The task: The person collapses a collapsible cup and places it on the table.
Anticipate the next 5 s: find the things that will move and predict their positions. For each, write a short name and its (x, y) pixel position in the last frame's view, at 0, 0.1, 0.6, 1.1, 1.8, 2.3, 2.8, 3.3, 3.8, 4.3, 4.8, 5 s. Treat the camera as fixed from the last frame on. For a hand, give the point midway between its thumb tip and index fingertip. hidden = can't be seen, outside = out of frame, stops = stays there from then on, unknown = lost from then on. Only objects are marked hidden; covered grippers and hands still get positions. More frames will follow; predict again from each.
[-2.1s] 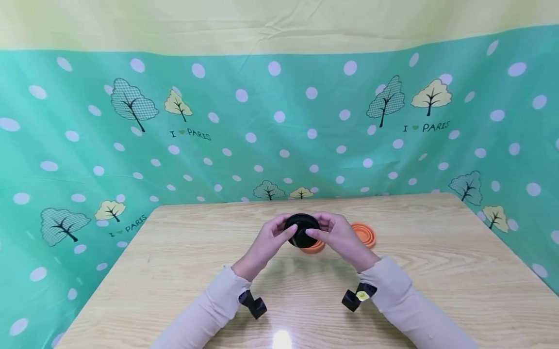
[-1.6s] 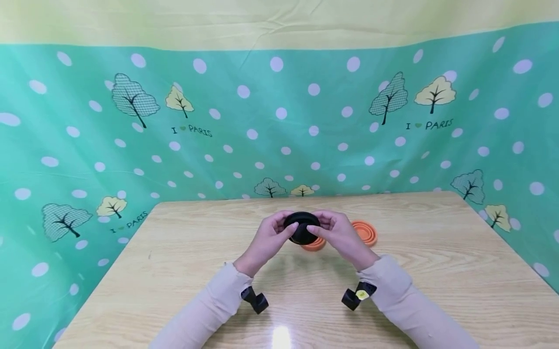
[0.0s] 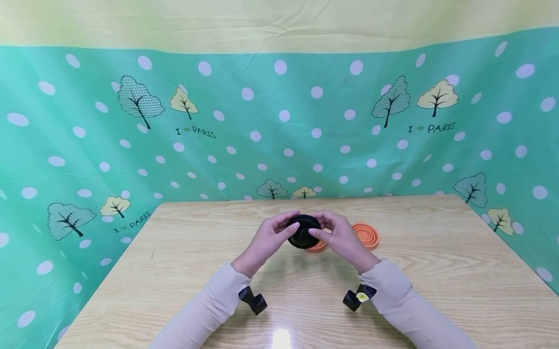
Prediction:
black collapsible cup: (304, 231) (304, 228) (304, 230) (302, 240) (302, 239) (303, 233) (303, 235) (304, 244) (303, 235) stops
left hand: (298, 219) (298, 219) (298, 221) (300, 229) (299, 223) (298, 220) (300, 223) (305, 232) (298, 218) (299, 222) stops
right hand: (305, 226) (307, 224) (307, 224) (300, 235) (303, 237) (304, 231) (305, 231) (303, 237) (306, 231) (308, 227) stops

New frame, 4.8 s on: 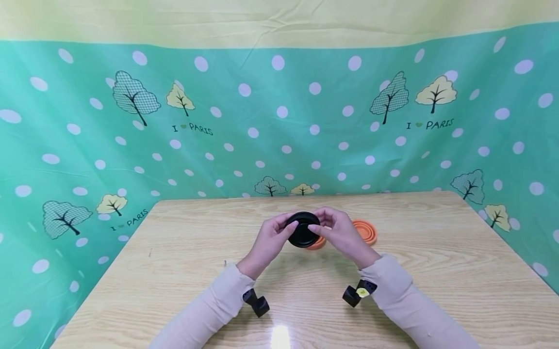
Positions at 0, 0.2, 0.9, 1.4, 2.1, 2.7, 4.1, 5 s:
black collapsible cup: (303, 230) (304, 229) (298, 230) (297, 230) (298, 229) (297, 228) (296, 227) (277, 228)
left hand: (297, 219) (297, 220) (289, 225) (288, 227) (291, 228) (292, 227) (292, 228) (272, 229)
right hand: (306, 224) (306, 224) (300, 229) (298, 230) (300, 222) (300, 222) (296, 225) (323, 218)

